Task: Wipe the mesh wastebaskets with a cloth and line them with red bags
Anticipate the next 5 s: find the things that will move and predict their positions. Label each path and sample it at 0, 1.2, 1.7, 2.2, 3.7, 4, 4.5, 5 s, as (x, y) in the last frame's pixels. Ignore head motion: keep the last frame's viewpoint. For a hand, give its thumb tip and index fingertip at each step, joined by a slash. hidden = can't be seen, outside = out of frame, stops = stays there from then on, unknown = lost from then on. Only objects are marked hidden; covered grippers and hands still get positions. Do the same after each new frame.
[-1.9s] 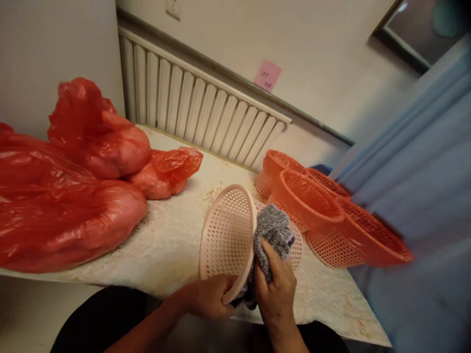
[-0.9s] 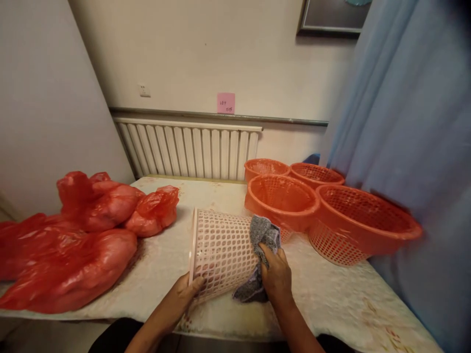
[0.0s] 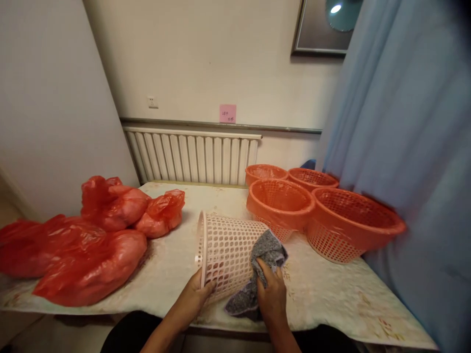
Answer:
pale pink mesh wastebasket: (230, 255) (225, 256) (228, 257) (224, 266) (226, 260) stops
gray speckled cloth: (263, 265) (263, 253) (220, 242) (261, 264) (270, 256) (260, 261) (222, 243) (273, 264)
left hand: (219, 279)/(223, 265) (213, 285)/(218, 277) (212, 296)/(221, 288) (212, 304)/(219, 290) (210, 286)/(213, 278) (209, 285)/(213, 278) (209, 296)/(214, 289) (212, 302)/(217, 293)
right hand: (262, 276)/(257, 258) (263, 269)/(257, 249) (216, 253)/(207, 237) (271, 255)/(265, 240) (277, 260)/(271, 245) (258, 279)/(254, 260) (228, 260)/(216, 245) (281, 266)/(279, 252)

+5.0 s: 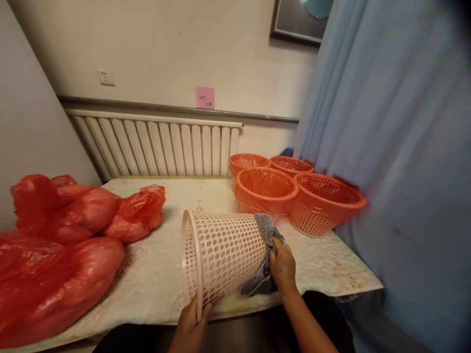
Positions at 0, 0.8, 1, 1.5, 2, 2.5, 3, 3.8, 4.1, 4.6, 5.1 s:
pale pink mesh wastebasket: (223, 255) (218, 250) (216, 250) (216, 257) (210, 261) (210, 261) (215, 259) (209, 261) stops
gray speckled cloth: (266, 249) (216, 249) (215, 240) (260, 250) (251, 255) (214, 245) (263, 253) (216, 246) (254, 251) (234, 260) (231, 244)
left hand: (213, 299)/(216, 288) (208, 288)/(208, 278) (206, 289)/(207, 280) (207, 295)/(210, 282) (202, 278)/(206, 262) (204, 290)/(209, 276) (209, 293)/(211, 275) (207, 292)/(208, 274) (209, 298)/(213, 279) (213, 306)/(220, 290) (210, 307)/(217, 291)
right hand: (273, 250)/(270, 237) (207, 284)/(199, 263) (211, 262)/(201, 245) (266, 239)/(261, 228) (249, 267)/(246, 252) (221, 257)/(207, 247) (270, 250)/(267, 238) (228, 262)/(214, 249) (261, 250)/(256, 237) (230, 288)/(221, 271) (236, 256)/(224, 243)

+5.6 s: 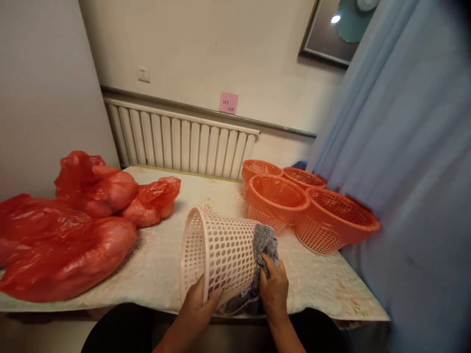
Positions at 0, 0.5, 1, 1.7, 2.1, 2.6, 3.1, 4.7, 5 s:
gray speckled cloth: (261, 257) (228, 258) (261, 255) (229, 249) (263, 258) (255, 259) (240, 244) (240, 265) (241, 263)
left hand: (220, 287)/(224, 273) (220, 289)/(224, 281) (218, 295)/(225, 281) (217, 298)/(223, 285) (220, 309)/(226, 296) (218, 288)/(220, 273) (215, 295)/(218, 283) (227, 315)/(235, 300) unknown
right hand: (265, 267)/(261, 253) (225, 289)/(213, 278) (266, 252)/(261, 240) (232, 269)/(219, 258) (268, 249)/(264, 238) (251, 277)/(245, 261) (244, 259)/(233, 247) (234, 289)/(235, 272) (230, 289)/(231, 273)

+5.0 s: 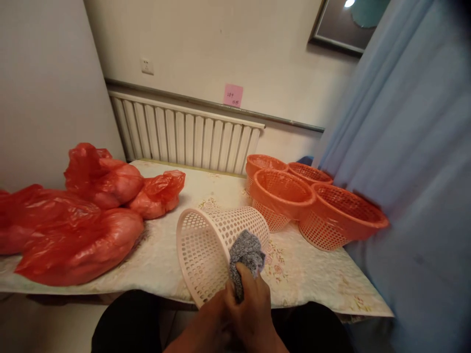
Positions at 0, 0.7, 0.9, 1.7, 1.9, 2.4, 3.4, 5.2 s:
pale pink mesh wastebasket: (221, 251) (222, 246) (223, 244) (225, 245) (224, 245) (226, 249) (228, 242) hidden
gray speckled cloth: (246, 255) (233, 259) (230, 250) (265, 251) (263, 239) (234, 266) (265, 233) (228, 231)
right hand: (235, 280)/(236, 264) (227, 290)/(221, 270) (222, 279)/(212, 258) (274, 229)/(266, 223) (258, 251)/(250, 237) (228, 221)/(221, 218) (262, 247)/(256, 233) (218, 255)/(214, 230)

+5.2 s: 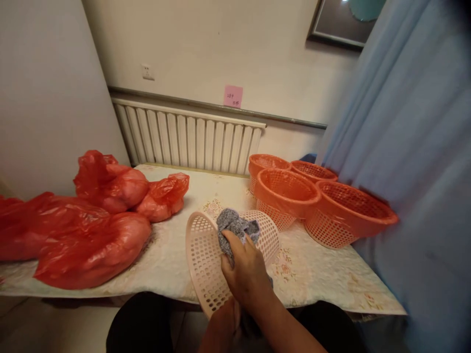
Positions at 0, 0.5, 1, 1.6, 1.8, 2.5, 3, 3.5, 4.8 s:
pale pink mesh wastebasket: hidden (232, 265) (236, 261) (240, 255) (237, 243) (244, 260) (244, 253) (238, 253) (245, 275)
gray speckled cloth: (235, 231) (258, 243) (262, 241) (314, 261) (329, 254) (238, 258) (215, 257) (257, 232) (213, 273)
right hand: (226, 255)/(222, 231) (270, 267)/(255, 252) (250, 256)/(244, 246) (328, 236)/(327, 231) (358, 235)/(355, 231) (244, 271)/(241, 260) (218, 250)/(213, 239) (266, 225)/(259, 220) (213, 262)/(205, 255)

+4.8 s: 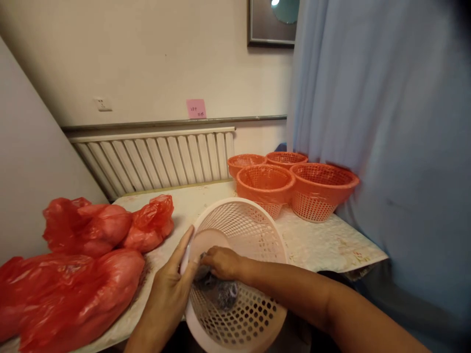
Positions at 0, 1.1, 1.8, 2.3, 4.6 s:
pale pink mesh wastebasket: (234, 273) (221, 269) (224, 274) (223, 275) (195, 237)
gray speckled cloth: (214, 282) (210, 248) (201, 260) (211, 269) (284, 256)
left hand: (197, 254)/(191, 229) (180, 254)/(180, 229) (180, 263)/(180, 235) (181, 268)/(184, 239) (153, 241)/(150, 233)
right hand: (212, 272)/(203, 268) (207, 246)/(205, 241) (202, 241)/(199, 237) (216, 256)/(214, 254) (285, 231)/(285, 224)

